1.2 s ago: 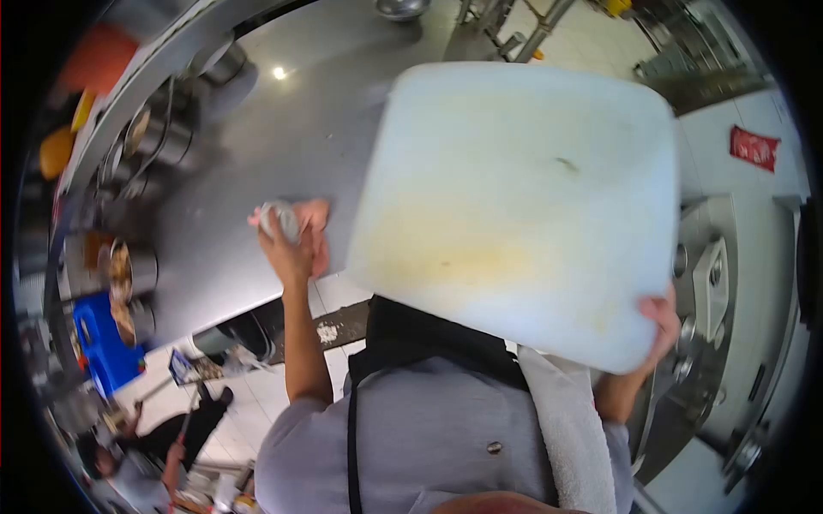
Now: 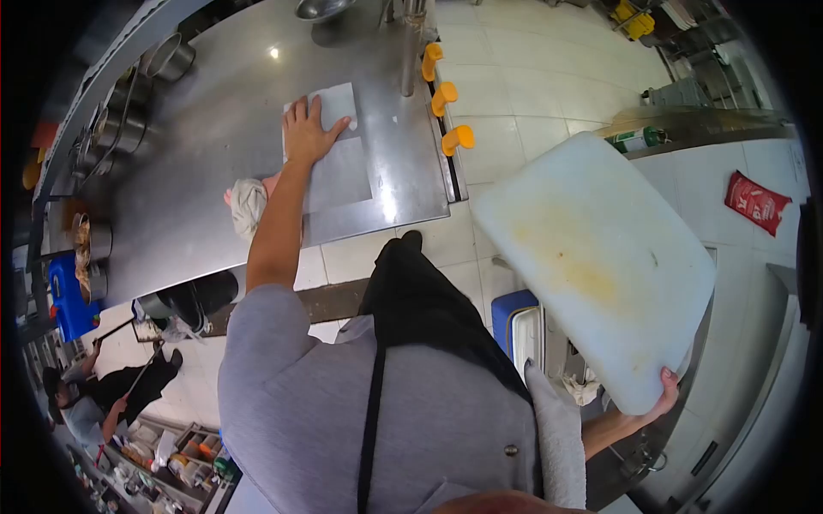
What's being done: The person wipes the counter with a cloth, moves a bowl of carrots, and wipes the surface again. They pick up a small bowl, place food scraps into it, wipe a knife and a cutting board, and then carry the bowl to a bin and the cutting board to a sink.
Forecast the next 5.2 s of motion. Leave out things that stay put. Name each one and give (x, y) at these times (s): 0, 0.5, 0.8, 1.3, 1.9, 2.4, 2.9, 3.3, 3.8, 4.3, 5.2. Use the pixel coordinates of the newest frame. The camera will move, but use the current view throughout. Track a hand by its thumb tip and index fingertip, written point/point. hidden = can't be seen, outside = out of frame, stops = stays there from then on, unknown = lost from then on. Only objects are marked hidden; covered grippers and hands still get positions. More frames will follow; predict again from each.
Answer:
white plastic cutting board: (602, 263) (620, 245) (613, 257) (589, 273) (484, 314) (428, 340) (432, 367) (511, 324) (588, 193) (629, 93) (675, 50)
white paper towel: (329, 148) (329, 168) (345, 202) (362, 331) (221, 361) (163, 338) hidden hidden hidden hidden hidden
left hand: (346, 116)/(315, 90) (337, 180)/(321, 170) (340, 213)/(338, 205) (341, 321)/(342, 319) (209, 357)/(211, 353) (156, 350)/(163, 342) (287, 348)/(291, 346) (303, 285)/(307, 282) (512, 199)/(518, 197) (530, 50)/(531, 55) (565, 18)/(562, 19)
right hand: (666, 367)/(666, 336) (686, 329)/(684, 306) (680, 329)/(677, 305) (662, 332)/(659, 309) (550, 383)/(554, 358) (489, 426)/(496, 407) (470, 427)/(484, 402) (533, 360)/(543, 339) (619, 223)/(618, 211) (653, 113)/(651, 112) (681, 58)/(682, 61)

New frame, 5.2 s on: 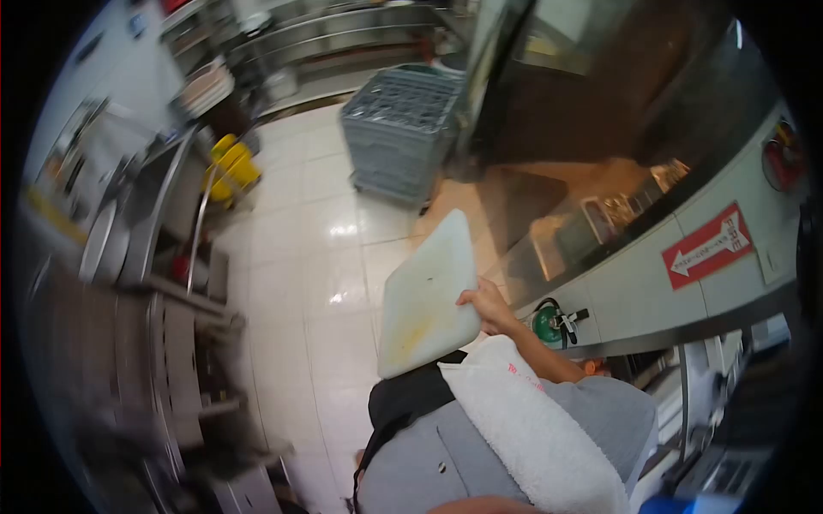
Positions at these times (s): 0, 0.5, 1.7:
white plastic cutting board: (427, 296) (357, 178) (162, 168)
left hand: (360, 440)/(360, 441) (295, 242)/(298, 248) (149, 192)/(154, 190)
right hand: (460, 297)/(452, 278) (358, 186)/(368, 176) (178, 133)/(181, 141)

